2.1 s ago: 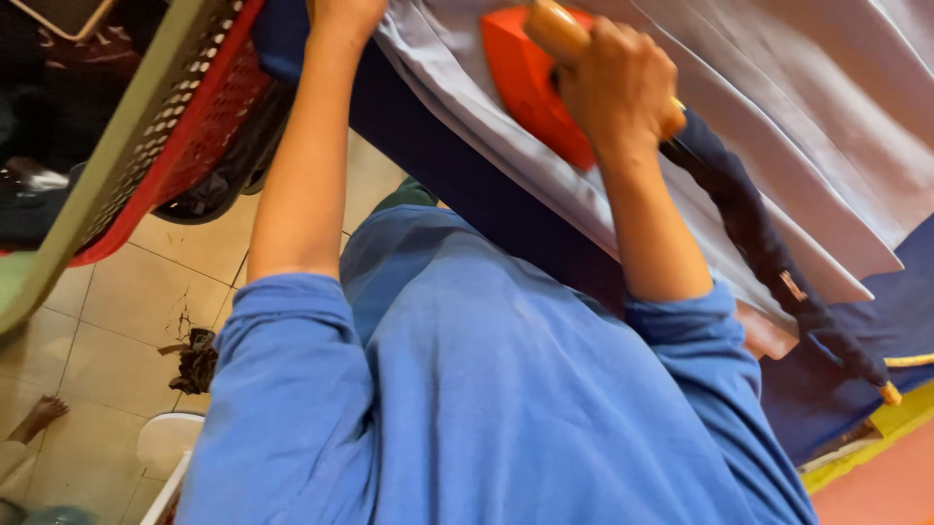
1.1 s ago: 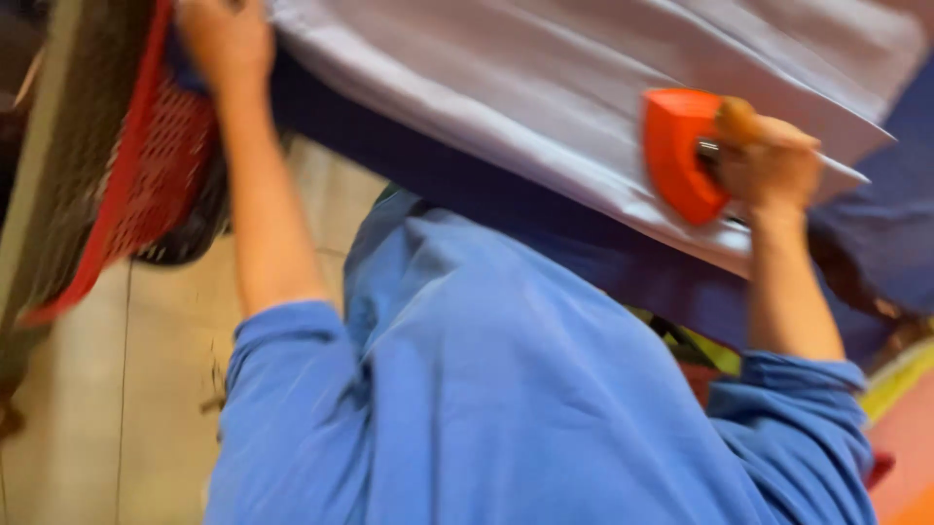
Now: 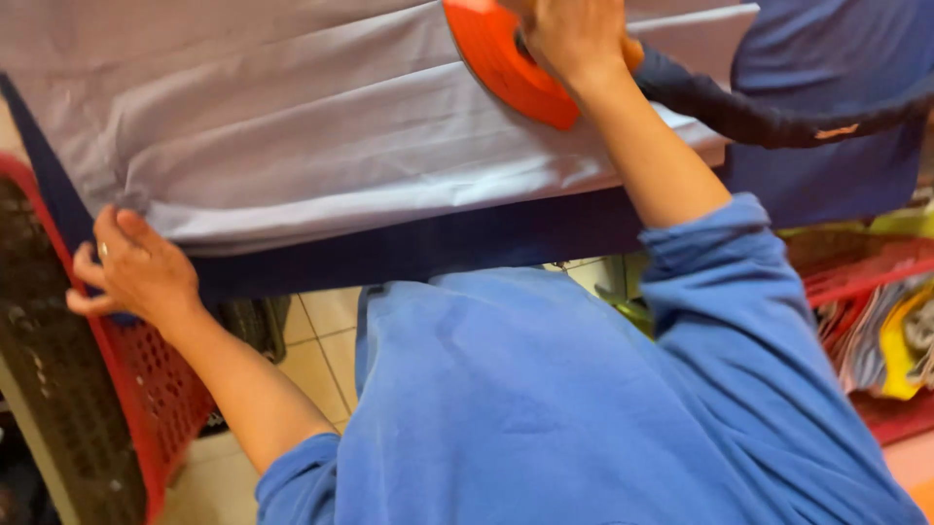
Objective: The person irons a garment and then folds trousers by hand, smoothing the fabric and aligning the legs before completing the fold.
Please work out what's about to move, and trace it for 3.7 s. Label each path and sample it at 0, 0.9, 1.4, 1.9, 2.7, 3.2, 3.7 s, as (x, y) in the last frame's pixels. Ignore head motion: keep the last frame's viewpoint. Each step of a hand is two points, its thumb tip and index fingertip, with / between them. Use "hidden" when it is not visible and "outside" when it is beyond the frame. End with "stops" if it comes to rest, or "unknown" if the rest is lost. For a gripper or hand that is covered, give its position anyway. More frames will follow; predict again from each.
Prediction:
orange steam iron with wooden handle: (634, 72) (769, 56) hidden hidden hidden hidden hidden
pale lavender pleated garment: (365, 109) (362, 85) (414, 86) (385, 92) (263, 87) (322, 141) (364, 145)
left hand: (124, 215)/(117, 207) (184, 145)/(200, 143) (142, 204)/(91, 179) (138, 202)/(120, 206) (150, 235)/(117, 224) (146, 212)/(136, 209) (170, 213)/(109, 170)

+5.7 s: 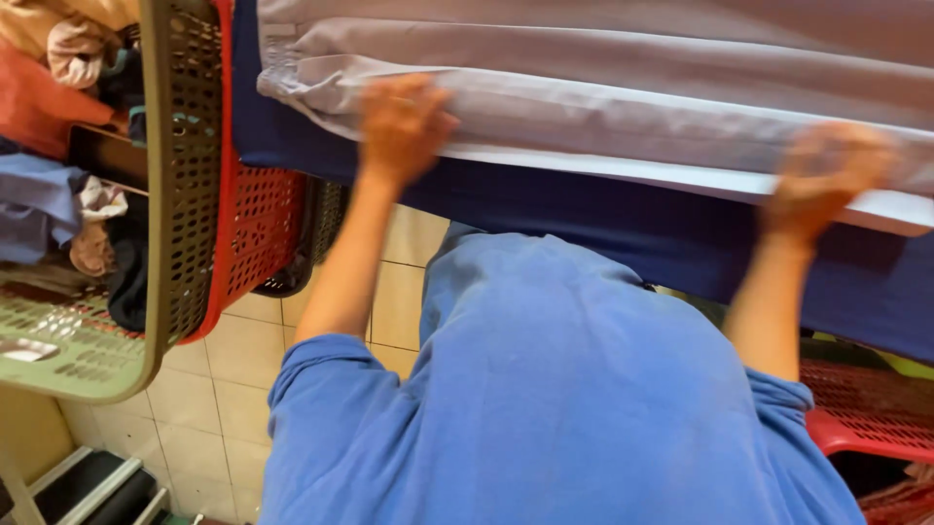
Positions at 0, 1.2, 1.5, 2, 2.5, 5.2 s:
pale lavender pleated garment: (613, 88) (615, 84) (613, 78) (613, 90) (608, 102) (644, 82)
left hand: (447, 117)/(435, 84) (351, 77)/(344, 71) (338, 72)/(325, 56) (334, 110)/(335, 88) (337, 82)/(323, 82) (308, 86)/(308, 78)
right hand: (787, 139)/(863, 108) outside outside unknown

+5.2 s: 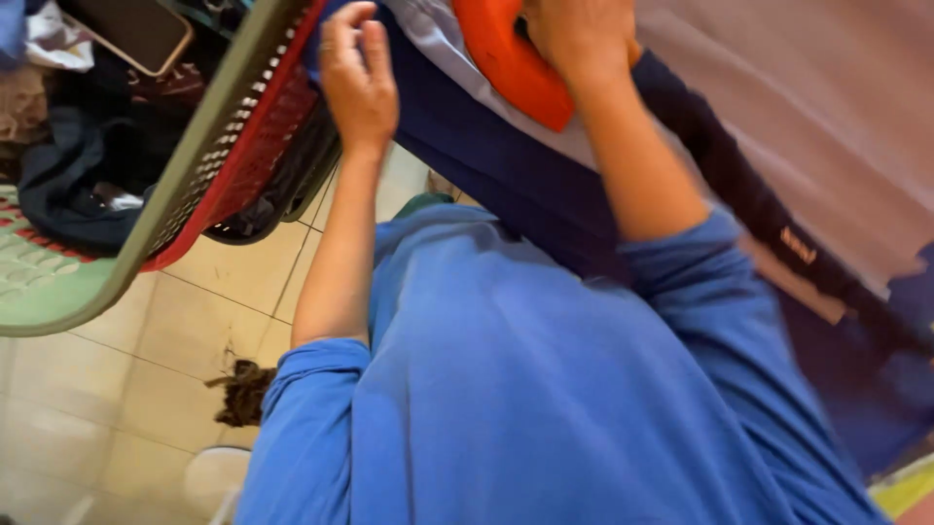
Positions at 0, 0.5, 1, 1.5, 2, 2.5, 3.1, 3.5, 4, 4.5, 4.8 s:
orange steam iron with wooden handle: hidden (782, 181) outside outside stops
pale lavender pleated garment: (773, 124) (634, 80) (608, 64) (645, 67) (633, 78) (624, 87) (631, 91) (639, 94) (629, 95) (623, 77) (618, 92)
left hand: (370, 15)/(363, 3) (370, 32)/(361, 13) (362, 20)/outside outside outside outside outside outside outside outside outside

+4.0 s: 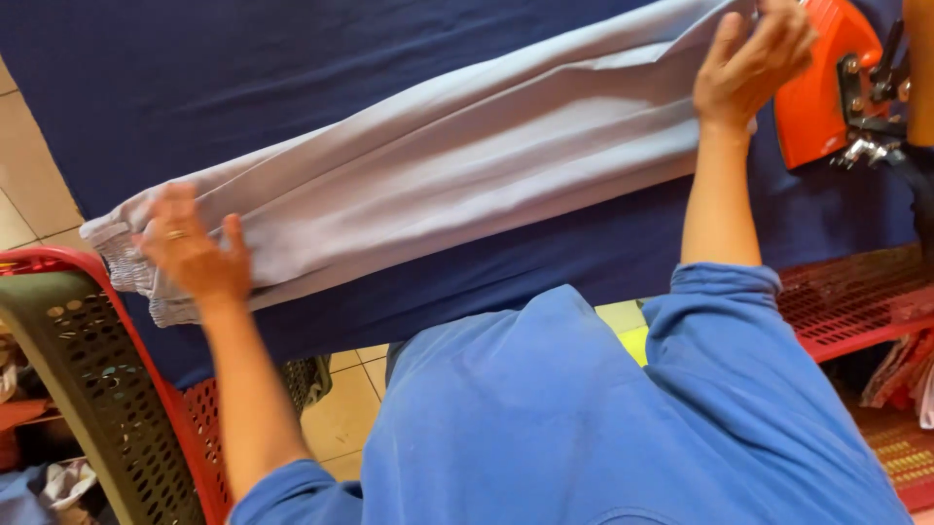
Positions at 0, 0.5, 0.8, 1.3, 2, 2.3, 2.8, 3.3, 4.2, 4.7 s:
pale lavender pleated garment: (452, 163) (441, 153) (448, 163) (417, 164) (431, 167) (442, 157) (453, 161) (452, 165) (459, 163) (454, 153)
left hand: (241, 215)/(202, 184) (249, 200)/(241, 199) (322, 183)/(312, 171) (509, 166)/(490, 109) (342, 170)/(315, 157) (210, 232)/(198, 235) (226, 251)/(223, 257) (216, 262)/(211, 273) (231, 226)/(216, 233) (668, 98)/(692, 23)

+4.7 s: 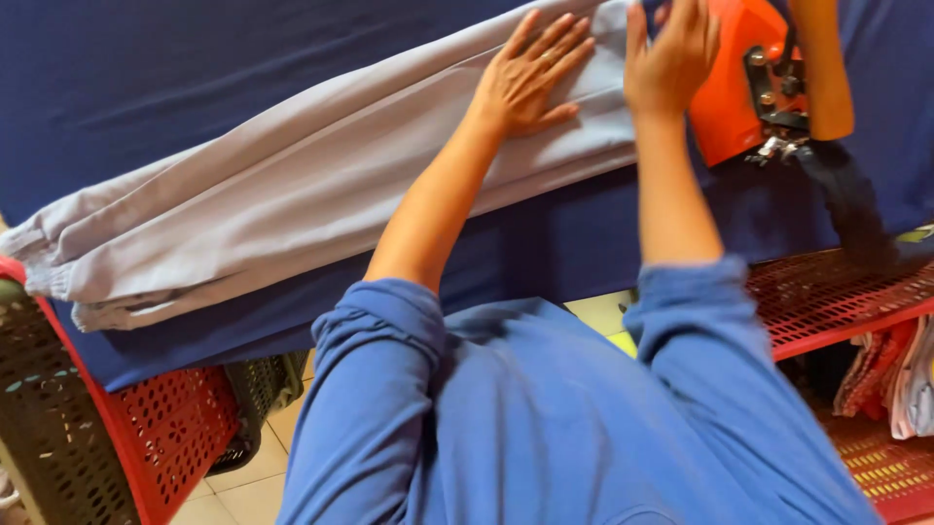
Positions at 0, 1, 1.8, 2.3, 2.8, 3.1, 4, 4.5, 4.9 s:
orange steam iron with wooden handle: (759, 80) (759, 69) (492, 87) (716, 42) (717, 66) (718, 81) stops
pale lavender pleated garment: (365, 168) (365, 168) (354, 174) (376, 161) (420, 150) (380, 148) (395, 148) (480, 116) (472, 116)
left hand: (573, 111)/(587, 36) (581, 96)/(584, 39) (78, 273)/(65, 236) (50, 252)/(40, 217) (111, 225)/(42, 231) (104, 240)/(75, 256) (327, 238)/(278, 202) (343, 172)/(303, 122) (330, 151)/(300, 111)
right hand: (633, 16)/(666, 9) (784, 62)/outside (505, 53)/(514, 33) outside unknown

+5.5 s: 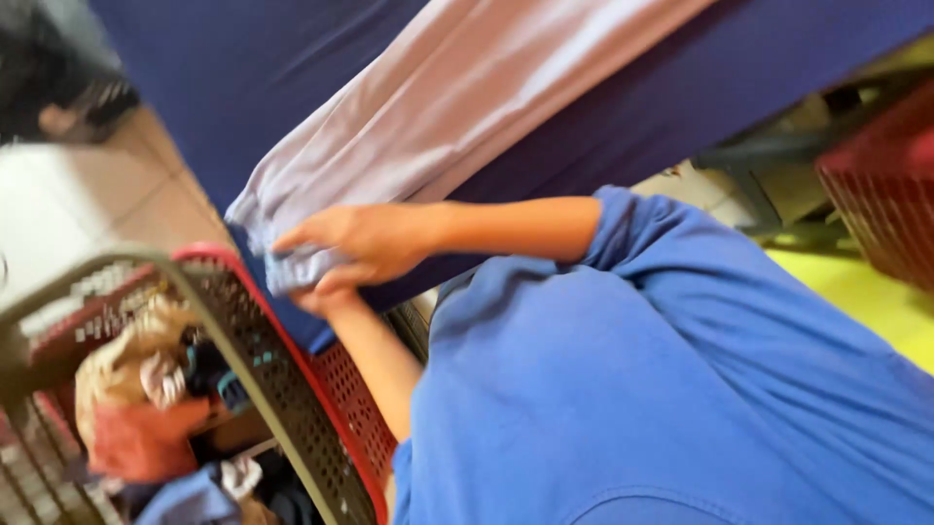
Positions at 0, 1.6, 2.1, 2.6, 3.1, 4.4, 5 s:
pale lavender pleated garment: (460, 95) (472, 127) (550, 79) (517, 56) (484, 84) (442, 166) (434, 159)
left hand: (275, 277)/(293, 226) (362, 110)/(345, 92) outside outside outside (269, 267)/(257, 269) (264, 285)/(265, 290)
right hand: (328, 288)/(286, 246) outside outside outside (682, 32)/outside outside outside

